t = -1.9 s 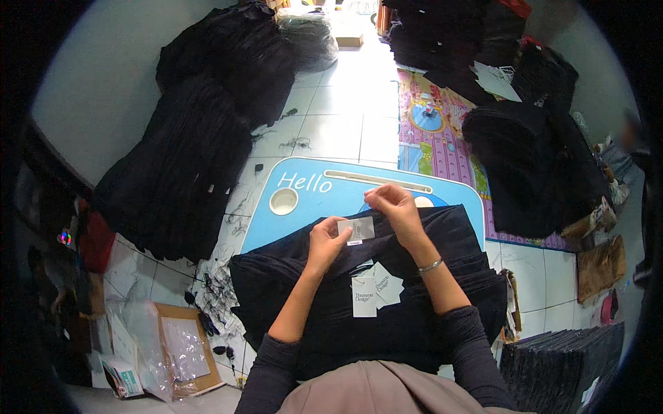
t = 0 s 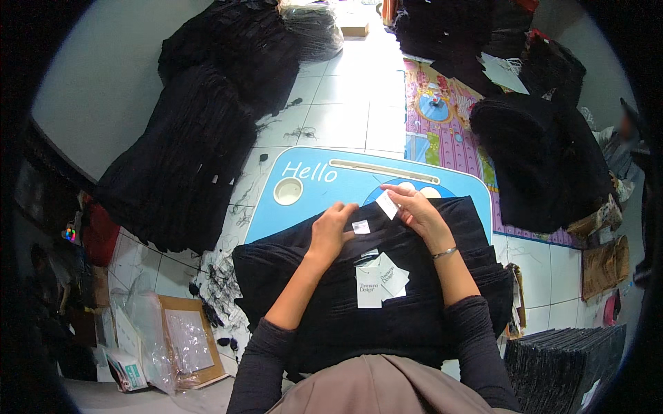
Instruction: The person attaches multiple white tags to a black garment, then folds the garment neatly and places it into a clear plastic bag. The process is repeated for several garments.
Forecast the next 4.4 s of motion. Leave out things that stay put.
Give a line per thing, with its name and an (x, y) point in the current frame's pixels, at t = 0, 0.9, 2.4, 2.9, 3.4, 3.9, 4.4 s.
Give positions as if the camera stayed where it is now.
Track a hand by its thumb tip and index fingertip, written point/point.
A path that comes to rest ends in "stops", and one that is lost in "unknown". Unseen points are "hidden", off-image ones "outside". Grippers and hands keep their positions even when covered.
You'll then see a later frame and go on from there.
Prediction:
white paper hang tag: (387, 204) (397, 238) (374, 236) (374, 239) (366, 244) (348, 235) (347, 237)
left hand: (353, 227)/(355, 213) (352, 226)/(353, 220) (348, 230)/(350, 217) (354, 218)/(353, 201) (366, 230)/(366, 223) (345, 204)/(351, 207) (351, 206)/(354, 210)
right hand: (389, 191)/(382, 192) (371, 219)/(376, 222) (352, 217)/(361, 215) (349, 216)/(346, 215) (360, 208)/(364, 208) (360, 199)/(359, 203) (357, 210)/(357, 212)

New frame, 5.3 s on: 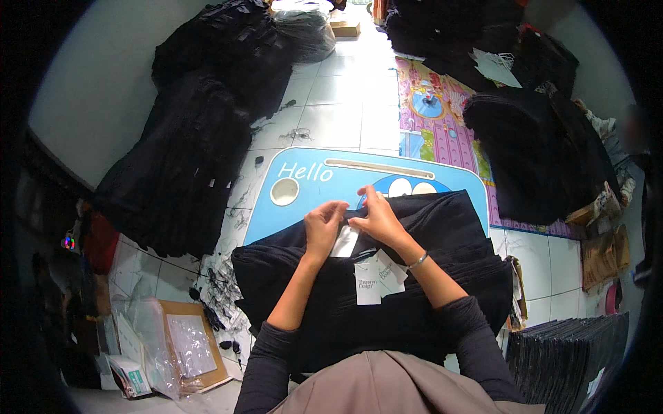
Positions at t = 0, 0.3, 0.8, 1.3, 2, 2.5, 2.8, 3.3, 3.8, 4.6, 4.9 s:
stack of black garments: (371, 282) (371, 282) (381, 281) (389, 285) (383, 291) (322, 327) (379, 353) (347, 118) (323, 99) (369, 246) (340, 252)
left hand: (342, 203)/(344, 205) (323, 301)/(326, 305) (325, 235)/(318, 211) (341, 257)/(343, 253) (427, 261)/(419, 253) (104, 184)/(114, 172) (74, 162)/(88, 152) unknown
right hand: (353, 215)/(361, 193) (420, 185)/(414, 187) (444, 344)/(462, 318) (468, 325)/(470, 285) (432, 334)/(421, 317) (443, 310)/(445, 290) (525, 270)/(537, 256) outside unknown

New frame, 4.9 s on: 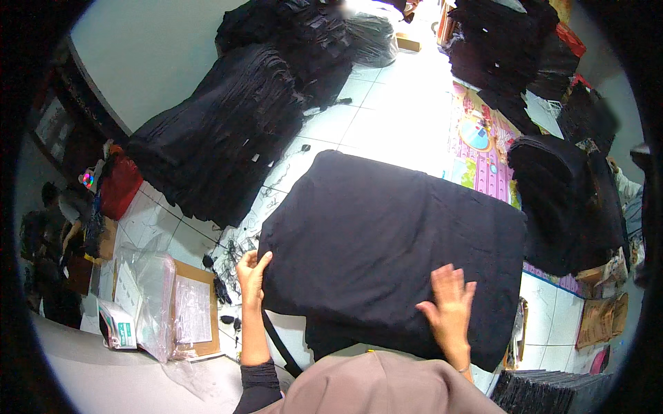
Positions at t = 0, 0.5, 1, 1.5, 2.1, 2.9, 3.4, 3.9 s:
stack of black garments: (388, 254) (399, 262) stops
black long-sleeved garment: (388, 248) (394, 248) (405, 265) (444, 171) (404, 274) (421, 227) (434, 245) (419, 251)
left hand: (269, 255)/(264, 252) (267, 304)/(273, 294) (226, 293)/(235, 286) (249, 81)/(272, 87) (235, 322)/(246, 315) (279, 225)/(273, 236) (254, 244)/(249, 256) (254, 259)/(249, 270)
right hand: (430, 301)/(448, 270) (414, 330)/(432, 300) (520, 340)/(522, 327) (591, 218)/(591, 207) (571, 344)/(567, 352) (551, 265)/(542, 266) (547, 278)/(544, 282) (542, 297)/(540, 305)

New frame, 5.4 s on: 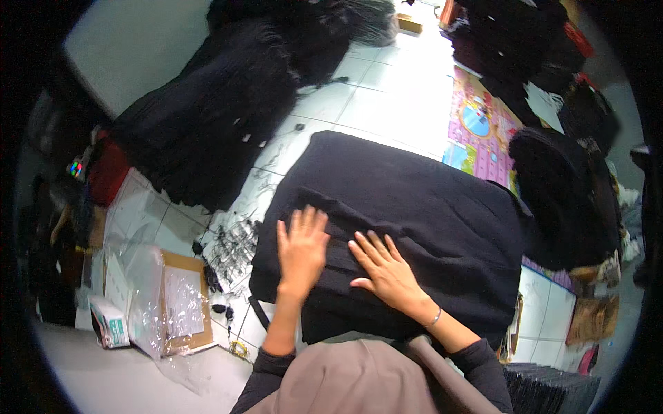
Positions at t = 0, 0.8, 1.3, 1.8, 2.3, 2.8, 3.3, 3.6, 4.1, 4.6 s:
black long-sleeved garment: (394, 238) (414, 249) (428, 250) (413, 250) (405, 243) (411, 229) (394, 248) (399, 249) (399, 249) (394, 240)
left hand: (321, 236)/(320, 216) (247, 246)/(235, 265) (233, 239)/(215, 255) (238, 257)/(224, 271) (307, 159)/(297, 149) (304, 119)/(305, 119) (286, 231)/(284, 220) (296, 196)/(286, 201) (282, 169)/(276, 174) (262, 155)/(251, 142)
right hand: (354, 280)/(357, 243) (512, 288)/(505, 288) (541, 289)/(537, 294) (526, 301)/(522, 306) (503, 225)/(506, 213) (547, 190)/(550, 180) (527, 287)/(529, 275) (370, 220)/(374, 200) (517, 225)/(515, 221) (527, 234)/(530, 220)

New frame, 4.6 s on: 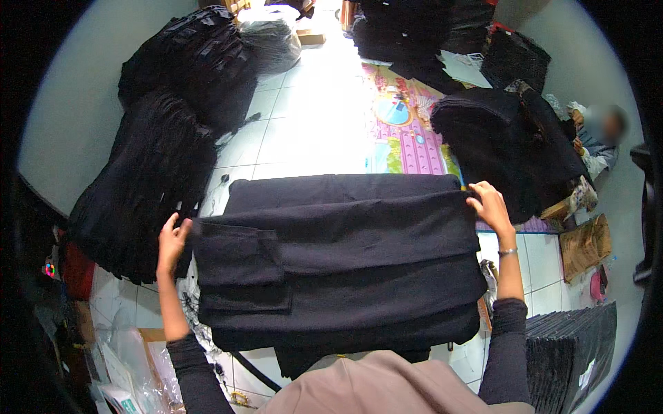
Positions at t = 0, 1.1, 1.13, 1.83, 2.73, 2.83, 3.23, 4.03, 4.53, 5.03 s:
black long-sleeved garment: (337, 259) (342, 268) (342, 268) (342, 268) (342, 268) (348, 266) (356, 263) (343, 262) (340, 266) (320, 272)
left hand: (190, 221)/(178, 212) (253, 266)/(249, 248) (259, 260)/(258, 243) (372, 243)/(389, 222) (406, 277)/(418, 254) (407, 278)/(418, 255) (449, 194)/(446, 196) (453, 277)/(454, 262) (483, 306)/(488, 292) (334, 304)/(327, 305)
right hand: (471, 204)/(470, 189) (399, 320)/(352, 273) (400, 320)/(344, 279) (396, 323)/(328, 299) (438, 210)/(443, 192) (444, 197)/(451, 188) (464, 259)/(475, 248) (459, 285)/(469, 294) (469, 227)/(462, 221) (387, 200)/(396, 198)

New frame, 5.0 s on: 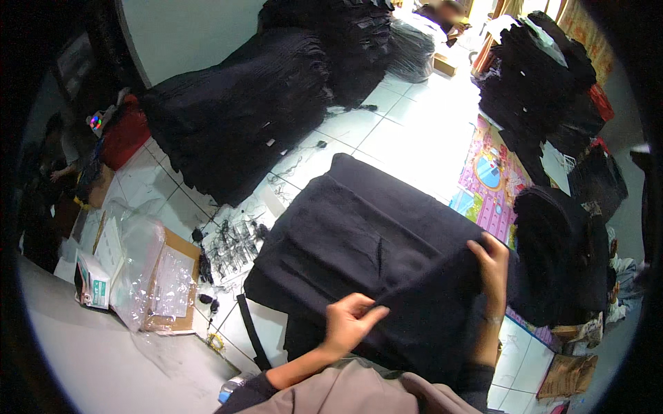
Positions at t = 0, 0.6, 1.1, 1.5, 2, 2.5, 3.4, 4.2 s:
black long-sleeved garment: (378, 274) (345, 266) stops
left hand: (385, 308)/(377, 306) (277, 243)/(273, 246) (311, 221)/(308, 221) (275, 212)/(280, 212) (306, 219)/(304, 215) (244, 206)/(245, 206) (287, 207)/(287, 205) (287, 203)/(283, 202)
right hand: (470, 245)/(477, 248) (345, 193)/(354, 199) (344, 191)/(353, 197) (344, 191)/(352, 197) (344, 191)/(352, 197) (342, 191)/(350, 196) (400, 251)/(412, 234) (472, 391)/(467, 396)

